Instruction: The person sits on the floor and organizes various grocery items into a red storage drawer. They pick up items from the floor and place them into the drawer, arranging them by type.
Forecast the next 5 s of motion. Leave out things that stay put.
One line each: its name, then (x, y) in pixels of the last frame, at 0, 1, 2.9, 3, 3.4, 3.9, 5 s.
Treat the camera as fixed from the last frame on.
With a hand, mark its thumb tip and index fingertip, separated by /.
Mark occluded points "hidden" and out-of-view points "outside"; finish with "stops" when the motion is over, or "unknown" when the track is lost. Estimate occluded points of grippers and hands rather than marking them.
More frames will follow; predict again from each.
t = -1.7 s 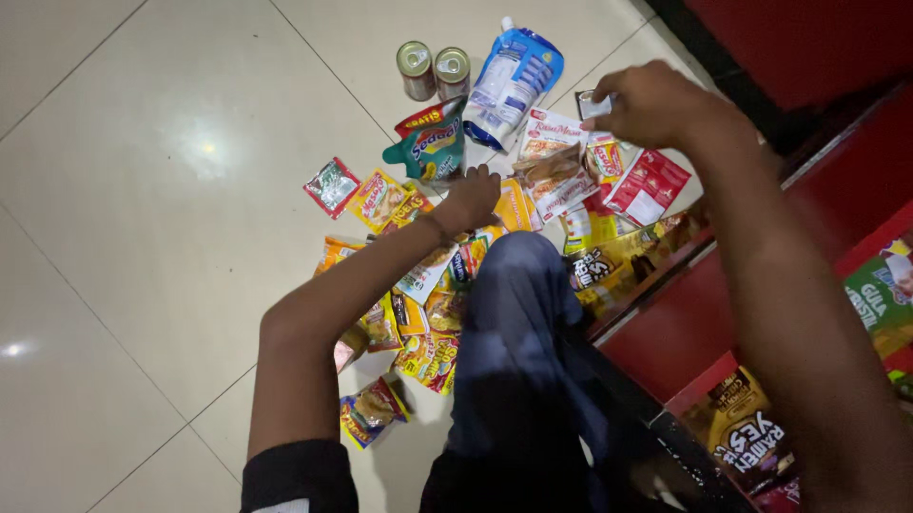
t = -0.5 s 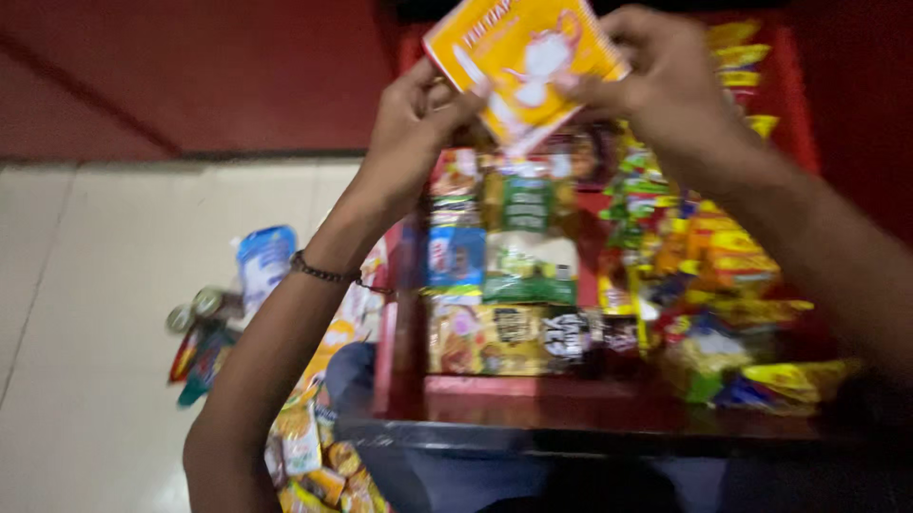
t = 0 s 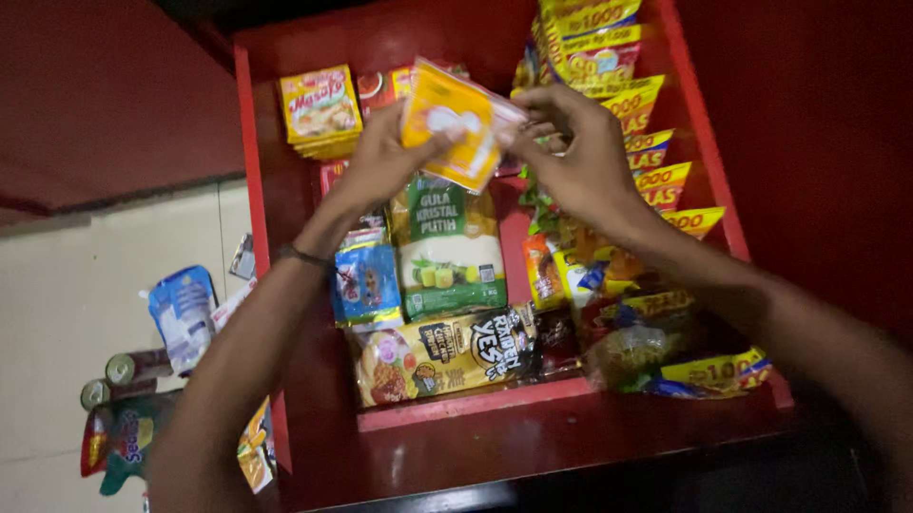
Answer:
orange and white tea packet: (456, 125) (478, 192) (576, 310) (575, 326) (570, 325) (562, 331) (551, 333)
right hand: (502, 141)/(508, 110) (472, 169)/(487, 168) (565, 280)/(555, 278) (564, 291)/(560, 286) (577, 330)/(564, 315) (555, 358)/(540, 350) (472, 68)/(495, 90)

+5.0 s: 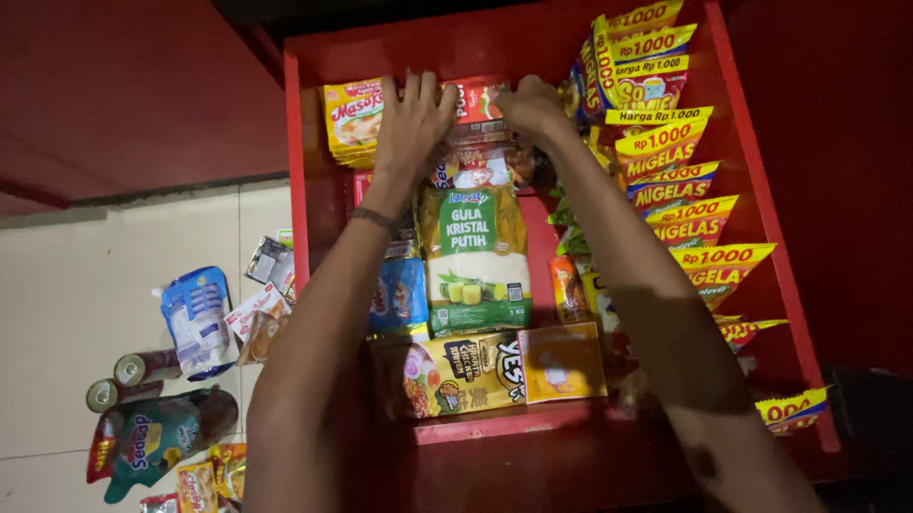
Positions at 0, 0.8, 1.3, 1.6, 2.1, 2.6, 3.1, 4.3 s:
orange and white tea packet: hidden hidden hidden hidden (275, 397) (275, 397) (275, 397) (511, 132)
left hand: (439, 138)/(444, 88) (445, 145)/(445, 81) (439, 141)/(441, 88) (417, 158)/(420, 108) (106, 318)/(96, 338) (208, 324)/(194, 329) (259, 401)/(244, 404) (496, 122)/(497, 105)
right hand: (491, 94)/(512, 117) (493, 92)/(517, 108) (509, 126)/(517, 104) (492, 115)/(501, 106) (208, 277)/(239, 260) (260, 287)/(261, 261) (256, 291)/(251, 273) (578, 140)/(575, 128)

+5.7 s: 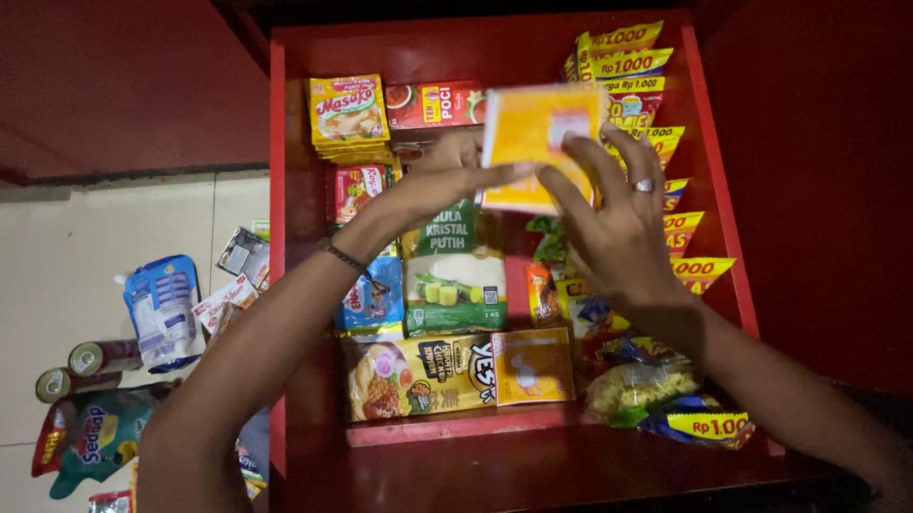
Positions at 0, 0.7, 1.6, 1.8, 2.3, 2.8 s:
orange and white tea packet: (542, 148) (561, 210) (538, 341) (533, 341) (546, 328) (555, 346)
left hand: (524, 174)/(531, 162) (527, 219)/(532, 203) (460, 76)/(461, 102) (461, 75)/(464, 102) (469, 81)/(467, 104) (475, 76)/(473, 108)
right hand: (564, 215)/(549, 173) (565, 199)/(572, 183) (530, 332)/(538, 325) (521, 329)/(523, 311) (531, 298)/(528, 290) (525, 311)/(532, 318)

